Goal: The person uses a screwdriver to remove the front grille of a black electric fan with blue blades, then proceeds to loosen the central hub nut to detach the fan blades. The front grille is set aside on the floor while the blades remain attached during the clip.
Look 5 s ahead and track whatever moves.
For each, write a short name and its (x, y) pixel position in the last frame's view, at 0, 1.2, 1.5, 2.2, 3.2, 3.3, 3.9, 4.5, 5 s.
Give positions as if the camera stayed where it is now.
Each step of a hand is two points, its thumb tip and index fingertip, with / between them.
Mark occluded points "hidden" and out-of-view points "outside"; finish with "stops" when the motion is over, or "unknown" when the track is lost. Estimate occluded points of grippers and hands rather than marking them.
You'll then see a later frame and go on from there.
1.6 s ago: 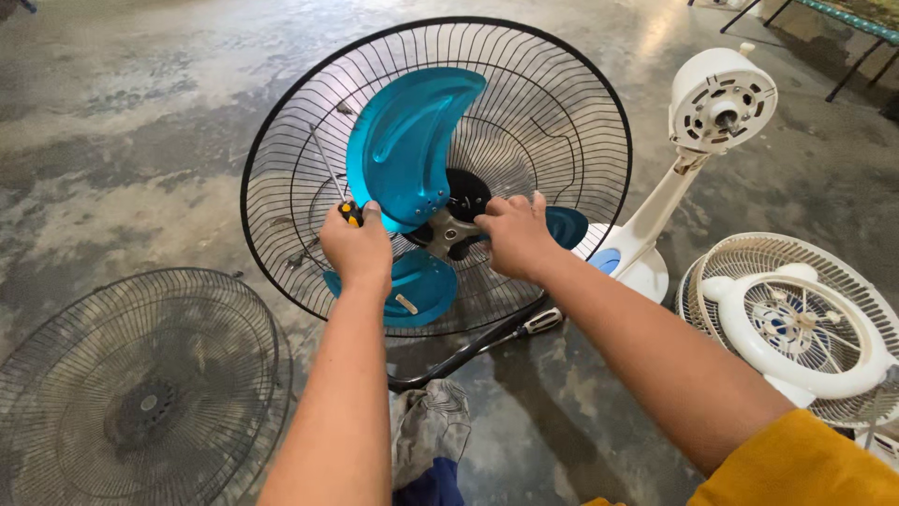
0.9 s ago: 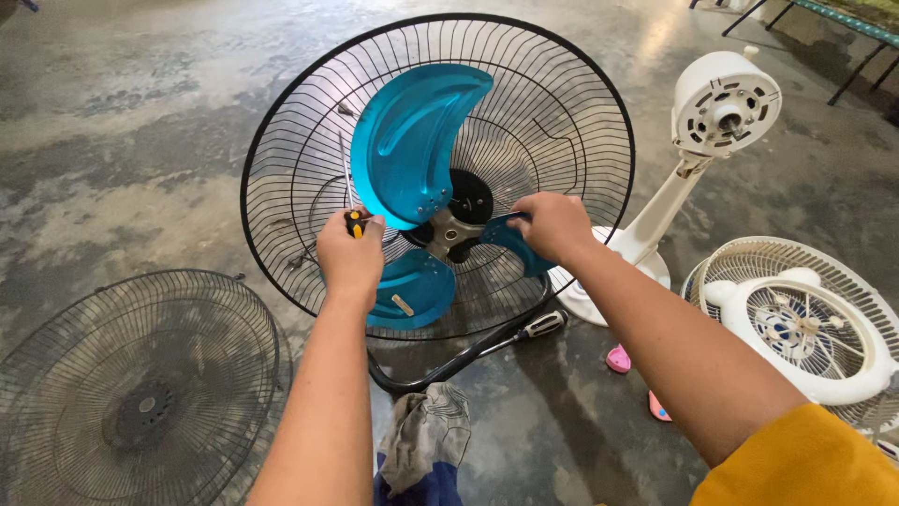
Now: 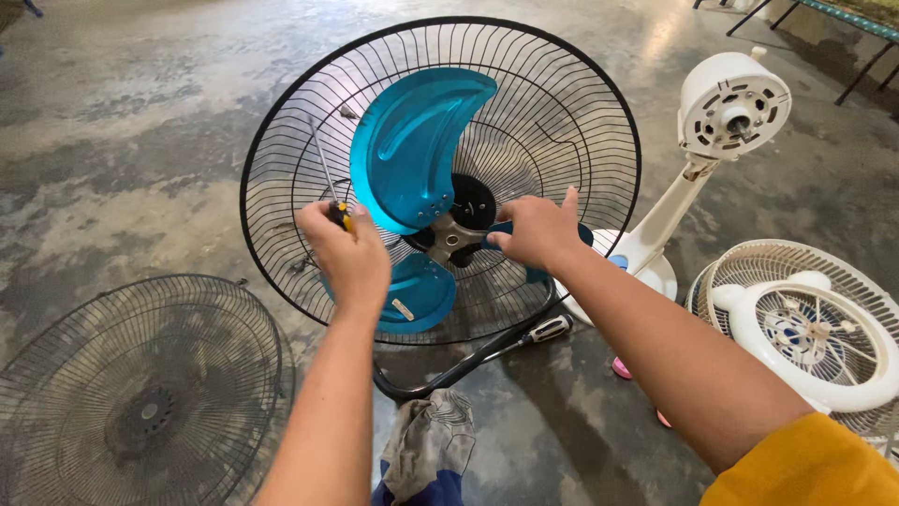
yellow and black screwdriver: (333, 194) (450, 248) (428, 223) (353, 193) (325, 229) (356, 209) (404, 245) (413, 249) (419, 243)
left hand: (359, 209)/(330, 205) (445, 258)/(440, 246) (432, 251)/(414, 231) (379, 209)/(371, 215) (354, 243)/(314, 228) (378, 234)/(347, 212) (408, 256)/(390, 242) (416, 256)/(406, 246) (423, 247)/(412, 239)
right hand: (494, 240)/(503, 224) (520, 231)/(519, 217) (520, 229)/(519, 217) (515, 238)/(517, 231) (499, 215)/(503, 208) (493, 221)/(500, 208) (476, 237)/(475, 227) (467, 223)/(473, 226) (466, 226)/(472, 229)

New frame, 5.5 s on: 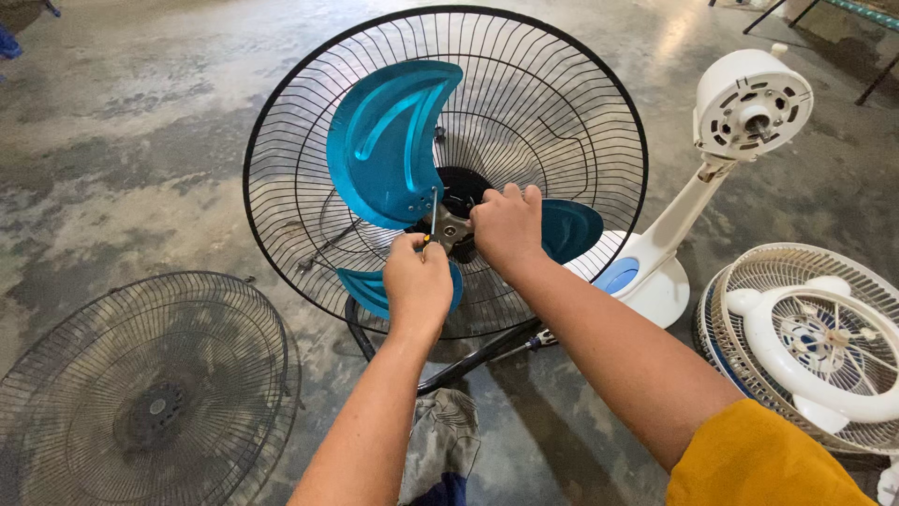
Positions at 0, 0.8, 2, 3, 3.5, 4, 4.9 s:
yellow and black screwdriver: (430, 238) (431, 231) (441, 232) (465, 227) (473, 217) (480, 206) (486, 214)
left hand: (433, 246)/(430, 242) (433, 237)/(441, 244) (440, 227)/(452, 228) (420, 217)/(411, 223) (353, 200)/(347, 199) (361, 209)/(355, 211) (361, 210)/(354, 209)
right hand: (476, 221)/(481, 227) (478, 218)/(479, 225) (474, 229)/(478, 228) (463, 237)/(464, 240) (477, 237)/(487, 224) (510, 227)/(496, 212) (488, 224)/(489, 215)

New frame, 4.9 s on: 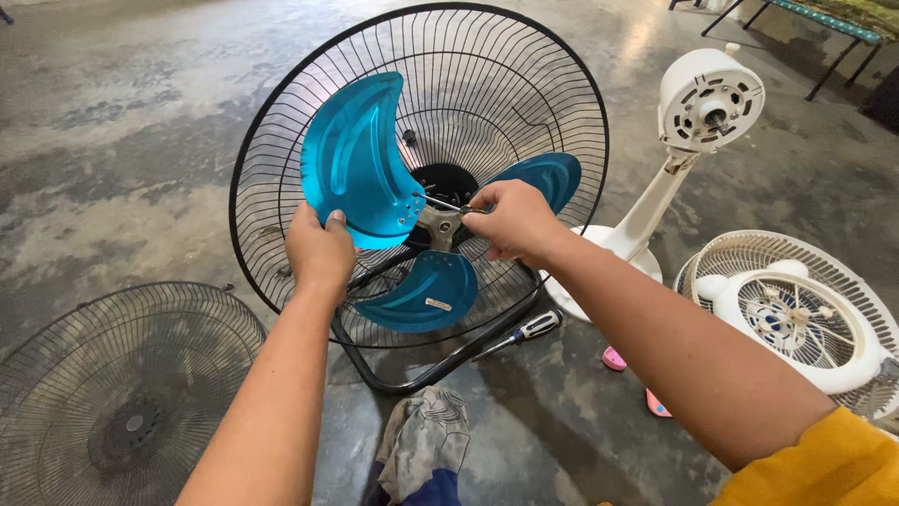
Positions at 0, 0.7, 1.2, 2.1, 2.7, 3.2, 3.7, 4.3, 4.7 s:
yellow and black screwdriver: (466, 211) (449, 209) (463, 204) (462, 206) (437, 203) (461, 197) (459, 198) (442, 203) (456, 205)
left hand: (341, 211)/(334, 211) (336, 212)/(332, 200) (338, 212)/(335, 199) (333, 210)/(332, 203) (337, 211)/(332, 192) stops
right hand: (468, 220)/(469, 212) (477, 237)/(459, 216) (469, 200)/(473, 212) (481, 224)/(466, 191) (463, 236)/(456, 221) (462, 212)/(452, 190) (460, 209)/(468, 203) (454, 218)/(462, 209) (462, 222)/(467, 213)

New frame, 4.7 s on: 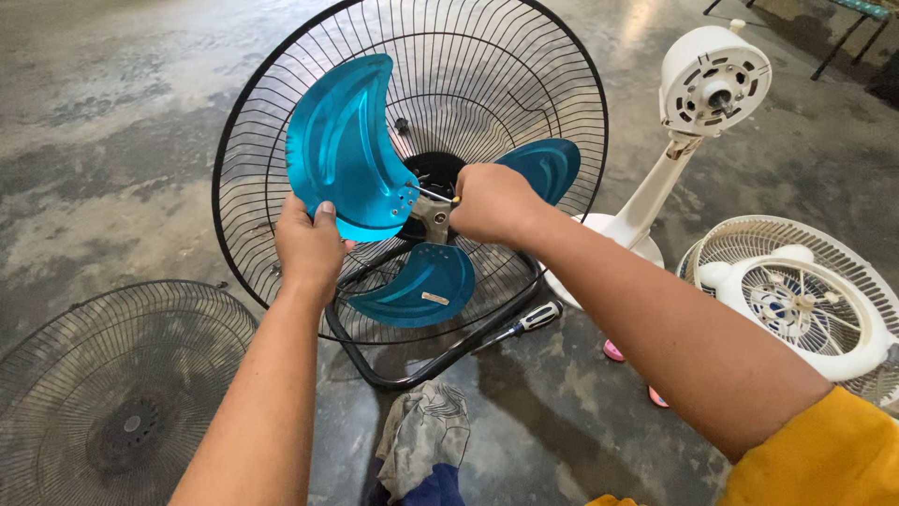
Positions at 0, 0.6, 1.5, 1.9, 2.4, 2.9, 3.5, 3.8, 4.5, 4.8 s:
yellow and black screwdriver: (452, 200) (452, 198) (457, 201) (450, 193) (455, 190) (451, 192) (437, 183) (423, 185) (433, 198) (443, 198)
right hand: (459, 216)/(464, 207) (459, 212)/(450, 192) (464, 213)/(458, 191) (464, 209)/(462, 196) (475, 199)/(463, 187) (459, 197)/(464, 199) (457, 192)/(438, 179) (422, 179)/(453, 186) (435, 211)/(446, 210) (446, 205)/(446, 193)

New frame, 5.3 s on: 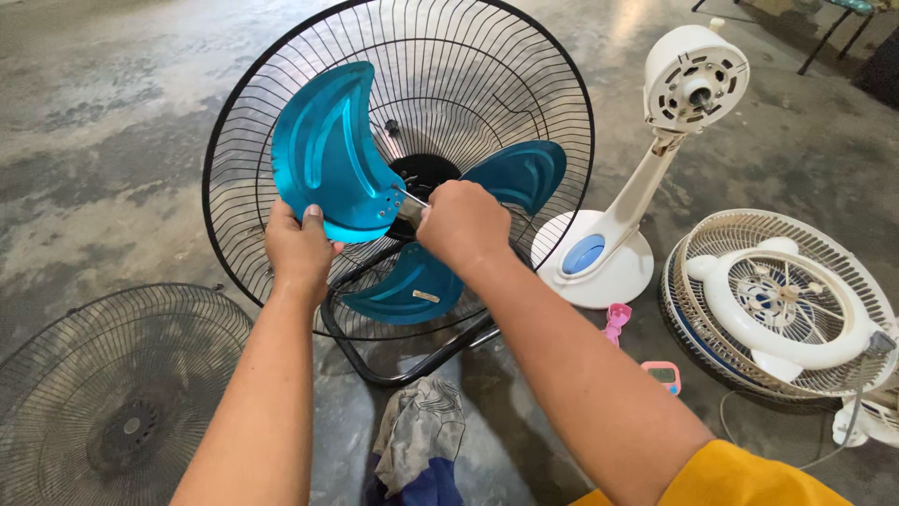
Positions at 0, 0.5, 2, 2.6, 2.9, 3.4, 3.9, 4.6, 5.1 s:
yellow and black screwdriver: (421, 204) (418, 206) (419, 199) (425, 194) (424, 197) (456, 193) (424, 187) (408, 185) (401, 185)
right hand: (426, 214)/(433, 212) (424, 226)/(428, 217) (432, 235)/(422, 208) (447, 217)/(443, 206) (443, 220)/(432, 199) (427, 197)/(432, 204) (399, 193)/(410, 196) (401, 193)/(405, 187) (401, 193)/(406, 194)

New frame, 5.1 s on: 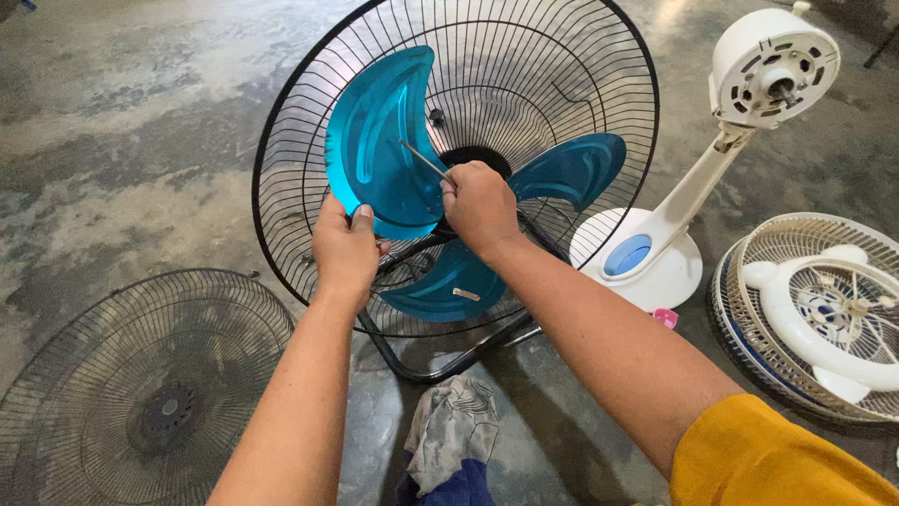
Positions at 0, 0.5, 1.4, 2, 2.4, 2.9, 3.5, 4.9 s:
yellow and black screwdriver: (444, 176) (448, 182) (441, 197) (439, 179) (435, 191) (456, 175) (465, 176) (705, 280)
left hand: (365, 209)/(365, 185) (364, 208)/(367, 191) (366, 206)/(367, 193) (362, 204)/(364, 185) (361, 205)/(364, 189) (362, 206)/(363, 186) (365, 205)/(354, 191) (674, 284)/(671, 241)
right hand: (444, 185)/(449, 186) (442, 186)/(446, 170) (456, 204)/(450, 188) (440, 185)/(449, 184) (449, 194)/(450, 188) (439, 178)/(451, 186) (455, 184)/(460, 180) (691, 290)/(693, 295)

